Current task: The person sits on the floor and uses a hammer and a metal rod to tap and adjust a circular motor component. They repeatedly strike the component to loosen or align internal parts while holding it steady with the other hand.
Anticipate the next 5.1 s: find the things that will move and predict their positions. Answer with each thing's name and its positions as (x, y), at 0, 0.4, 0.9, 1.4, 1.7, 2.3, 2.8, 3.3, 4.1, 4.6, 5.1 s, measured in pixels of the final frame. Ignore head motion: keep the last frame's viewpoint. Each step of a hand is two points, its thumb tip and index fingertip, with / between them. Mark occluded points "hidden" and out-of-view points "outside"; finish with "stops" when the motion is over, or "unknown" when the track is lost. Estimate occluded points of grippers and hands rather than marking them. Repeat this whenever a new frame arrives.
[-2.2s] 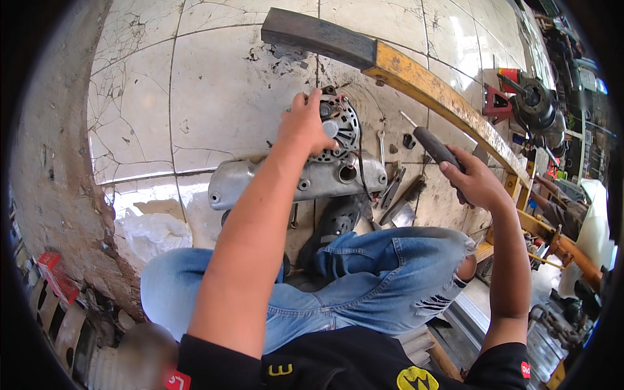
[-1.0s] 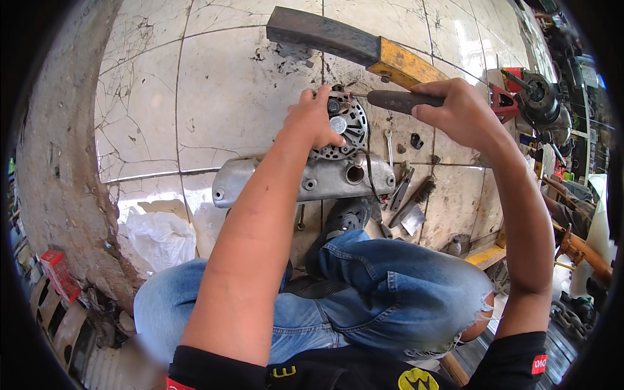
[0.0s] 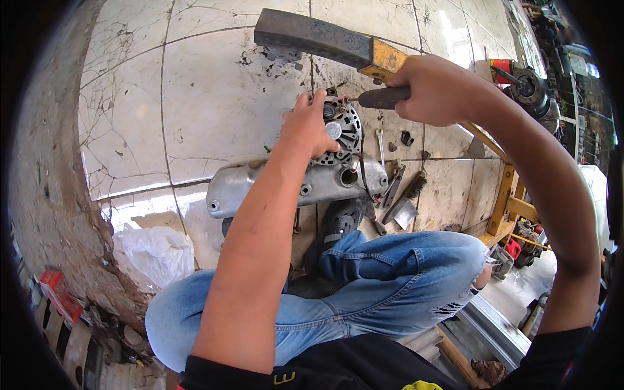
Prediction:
dark-handled soldering iron with thin metal rod tip: (383, 97) (377, 95) (457, 182) (456, 202) (458, 207) (467, 231) (468, 206) (393, 139) (369, 139) stops
left hand: (335, 149)/(317, 90) (332, 148)/(312, 90) (330, 143)/(305, 89) (311, 82)/(270, 36) (387, 95)/(344, 27) (227, 166)/(213, 41) (221, 123)/(220, 55) (284, 136)/(269, 86) (308, 140)/(289, 94) (302, 131)/(307, 91) (297, 122)/(321, 95)
right hand: (406, 99)/(395, 90) (417, 97)/(385, 85) (460, 188)/(463, 166) (449, 195)/(447, 188) (455, 198)/(452, 191) (462, 213)/(459, 204) (469, 193)/(467, 180) (391, 149)/(395, 145) (394, 155)/(391, 149) (388, 152)/(384, 147) (400, 186)/(399, 186)

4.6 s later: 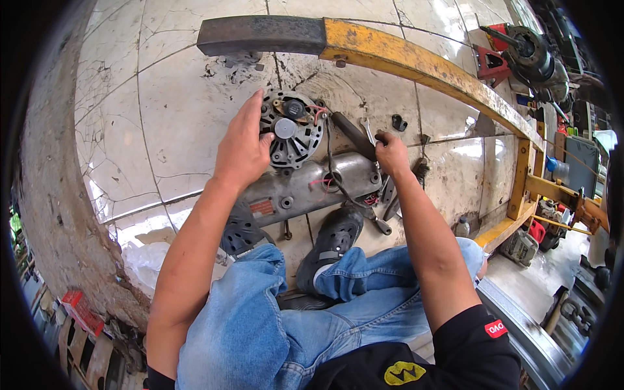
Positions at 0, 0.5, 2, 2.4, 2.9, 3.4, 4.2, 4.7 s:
wide metal scraper with black handle: (376, 220) (376, 220) (369, 169) (342, 150) (364, 145) (349, 143) (359, 130) (357, 133)
left hand: (268, 135)/(263, 93) (262, 126)/(281, 93) (289, 165)/(275, 96) (292, 162)/(271, 95) (283, 158)/(281, 88) (272, 159)/(278, 96) (277, 161)/(279, 96) (287, 167)/(288, 93)
right hand: (381, 142)/(377, 137) (404, 178)/(403, 177) (371, 173)/(375, 143) (349, 157)/(354, 132) (359, 144)/(365, 141) (336, 142)/(351, 136) (345, 137)/(358, 135) (341, 132)/(350, 131)

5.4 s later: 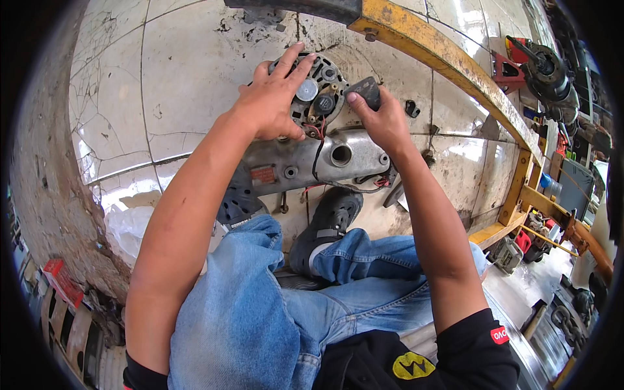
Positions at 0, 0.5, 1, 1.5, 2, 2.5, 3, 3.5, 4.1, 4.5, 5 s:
wide metal scraper with black handle: (369, 101) (365, 101) (368, 102) (368, 107) (361, 116) (374, 122) (362, 118) (356, 119) (348, 125) stops
right hand: (347, 100)/(360, 100) (342, 106)/(357, 103) (345, 102)/(362, 102) (344, 106)/(360, 108) (339, 113)/(357, 114) (355, 114)/(367, 110) (342, 116)/(354, 114) (338, 117)/(352, 115) (333, 122)/(347, 119) (335, 124)/(349, 120) (333, 125)/(349, 124)

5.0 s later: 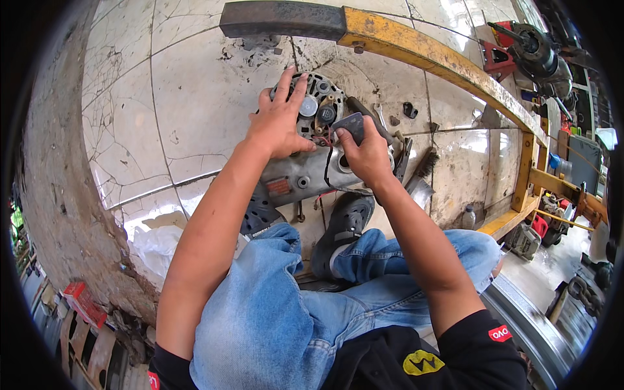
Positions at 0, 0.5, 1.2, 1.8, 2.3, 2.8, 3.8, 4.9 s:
right hand: (336, 134)/(351, 131) (338, 133)/(352, 130) (337, 133)/(349, 130) (336, 139)/(347, 138) (349, 126)/(360, 113) (343, 123)/(356, 119) (338, 129)/(354, 125) (340, 128)/(355, 125)

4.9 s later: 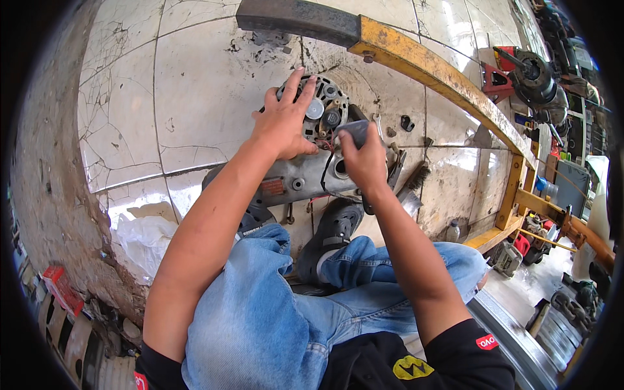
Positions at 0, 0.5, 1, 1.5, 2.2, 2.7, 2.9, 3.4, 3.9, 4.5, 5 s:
right hand: (339, 136)/(354, 135) (343, 129)/(358, 129) (341, 127)/(358, 126) (341, 131)/(356, 129) (350, 125)/(362, 128) (343, 132)/(356, 131) (341, 137)/(355, 135) stops

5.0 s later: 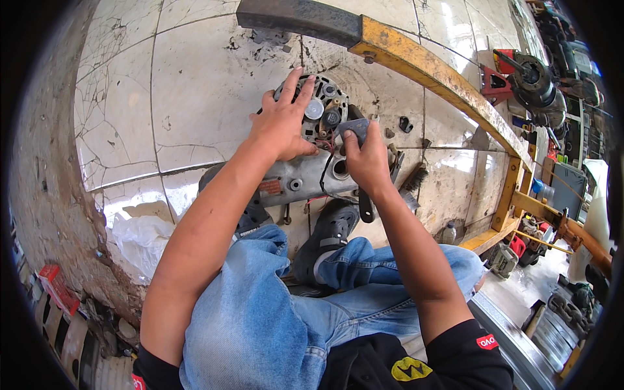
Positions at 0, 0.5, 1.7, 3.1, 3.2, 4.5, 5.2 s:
wide metal scraper with black handle: (357, 138) (367, 145) (361, 133) (368, 150) (366, 150) (350, 138) (364, 149)
right hand: (344, 137)/(355, 134) (353, 138)/(361, 135) (346, 127)/(356, 129) (366, 140)/(363, 136) (364, 141)/(363, 135) (341, 122)/(353, 120) (360, 133)/(361, 137)

